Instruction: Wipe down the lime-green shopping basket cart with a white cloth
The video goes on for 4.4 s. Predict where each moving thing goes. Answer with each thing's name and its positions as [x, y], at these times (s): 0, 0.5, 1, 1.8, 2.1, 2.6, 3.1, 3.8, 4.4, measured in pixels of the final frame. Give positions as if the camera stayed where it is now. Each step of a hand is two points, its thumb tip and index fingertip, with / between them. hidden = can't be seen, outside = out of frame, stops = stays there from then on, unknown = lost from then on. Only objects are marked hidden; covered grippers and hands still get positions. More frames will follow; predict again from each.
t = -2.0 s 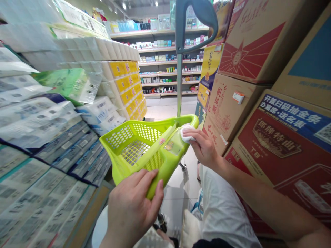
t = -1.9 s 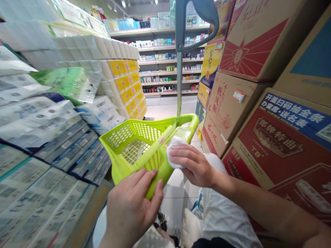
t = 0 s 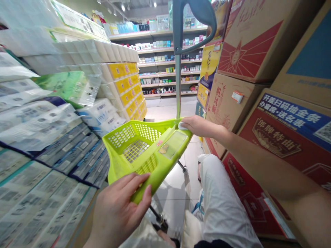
lime-green shopping basket cart: [149, 150] [149, 145] [145, 144] [147, 147] [152, 154] [158, 169] [161, 174] [165, 173] [162, 172]
white cloth: [183, 126] [187, 125] [174, 134] [166, 167] [177, 175] [187, 171] [186, 175] [157, 238] [158, 210]
left hand: [149, 186]/[149, 180] [128, 178]/[132, 173] [91, 160]/[98, 152] [140, 163]/[141, 172] [140, 176]/[143, 187] [145, 198]/[148, 207] [141, 203]/[148, 209] [142, 202]/[146, 210] [144, 199]/[150, 205]
right hand: [180, 125]/[184, 131] [186, 123]/[186, 128] [173, 133]/[171, 137] [171, 169]/[162, 167] [184, 181]/[175, 178] [192, 167]/[184, 152] [187, 176]/[181, 164] outside/[143, 236] [156, 219]/[147, 208]

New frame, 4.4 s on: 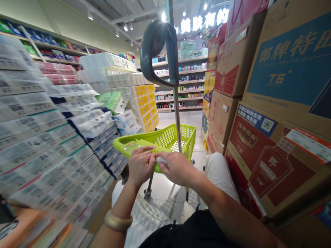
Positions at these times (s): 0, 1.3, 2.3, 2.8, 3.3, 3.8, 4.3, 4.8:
lime-green shopping basket cart: [164, 145] [162, 146] [155, 154] [153, 162] [154, 159] [154, 155] [152, 154] [157, 157]
white cloth: [160, 161] [176, 149] [174, 77] [89, 37] [104, 35] [148, 47] [159, 98] [156, 153]
left hand: [154, 154]/[157, 163] [150, 155]/[152, 165] [133, 76]/[145, 64] [108, 77]/[128, 70] [102, 82]/[130, 80] [114, 66]/[127, 63] [107, 69]/[121, 67] [126, 110]/[126, 98]
right hand: [159, 163]/[155, 160] [180, 149]/[179, 135] [175, 60]/[173, 49] [111, 94]/[51, 63] [118, 104]/[69, 95] [150, 21]/outside [160, 77]/[151, 84] [157, 142]/[155, 141]

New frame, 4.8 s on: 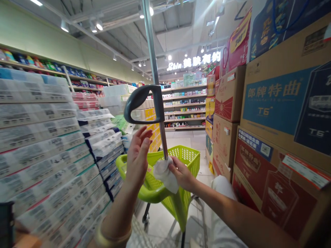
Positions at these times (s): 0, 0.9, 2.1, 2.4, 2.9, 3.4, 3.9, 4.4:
lime-green shopping basket cart: [167, 178] [168, 173] [169, 177] [165, 175] [160, 176] stops
white cloth: [165, 174] [173, 137] [176, 175] [172, 180] [166, 183] [162, 184] [167, 186] [170, 179]
left hand: [148, 137]/[146, 126] [165, 158]/[159, 149] [172, 166]/[169, 163] [172, 172]/[166, 161] [163, 179]/[162, 179] [163, 185]/[160, 183] [160, 180]/[161, 182] [161, 175]/[164, 178]
right hand: [167, 163]/[164, 161] [174, 140]/[173, 131] [179, 181]/[170, 177] [174, 186]/[165, 179] [164, 188]/[163, 169] [157, 185]/[155, 189] [167, 190]/[161, 176] [172, 183]/[167, 178]

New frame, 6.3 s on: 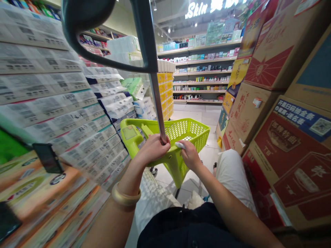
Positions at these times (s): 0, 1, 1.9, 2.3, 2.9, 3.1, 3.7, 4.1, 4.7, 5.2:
white cloth: [180, 145] [167, 148] [184, 150] [172, 157] [174, 153] [187, 150] [188, 150] [179, 151] [185, 148] [184, 149]
left hand: [168, 144]/[170, 149] [159, 145]/[157, 151] [166, 158]/[168, 143] [166, 158]/[169, 143] [166, 159]/[169, 144] [166, 160]/[169, 146] [166, 161]/[169, 148] [166, 162]/[171, 145] [166, 161]/[170, 145] [165, 159]/[169, 144]
right hand: [182, 150]/[176, 145] [172, 152]/[163, 147] [185, 154]/[182, 145] [173, 160]/[167, 155] [178, 157]/[172, 152] [188, 153]/[183, 148] [191, 153]/[186, 148] [183, 155]/[175, 147] [189, 151]/[182, 145] [187, 152]/[181, 146]

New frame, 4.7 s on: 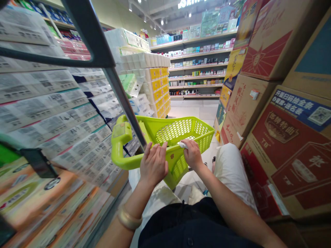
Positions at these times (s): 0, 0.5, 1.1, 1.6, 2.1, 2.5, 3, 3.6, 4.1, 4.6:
white cloth: [182, 145] [181, 145] [185, 146] [170, 159] [170, 160] [178, 153] [197, 146] [175, 142] [181, 147] [182, 147]
left hand: [163, 159]/[166, 143] [161, 158]/[165, 141] [161, 156]/[166, 142] [160, 155]/[165, 141] [160, 153]/[164, 140] [158, 152]/[163, 140] [158, 151]/[163, 142] [161, 148]/[162, 146] [166, 142]/[162, 149] [164, 143]/[161, 148]
right hand: [186, 148]/[179, 142] [184, 149]/[178, 143] [187, 150]/[181, 143] [170, 159]/[166, 157] [169, 161]/[166, 160] [179, 159]/[173, 156] [197, 149]/[194, 145] [178, 148]/[172, 141] [184, 150]/[179, 145] [184, 150]/[179, 146]

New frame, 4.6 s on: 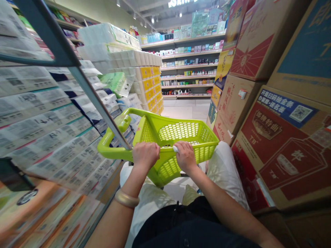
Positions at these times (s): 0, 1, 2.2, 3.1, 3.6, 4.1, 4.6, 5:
white cloth: [175, 148] [161, 150] [160, 148] [173, 148] [160, 149] [190, 146] [171, 149] [188, 146]
right hand: [178, 151]/[173, 147] [161, 152]/[157, 148] [161, 151]/[157, 147] [176, 151]/[169, 146] [163, 153]/[157, 147] [193, 149]/[187, 145] [174, 152]/[168, 146] [189, 149]/[184, 144]

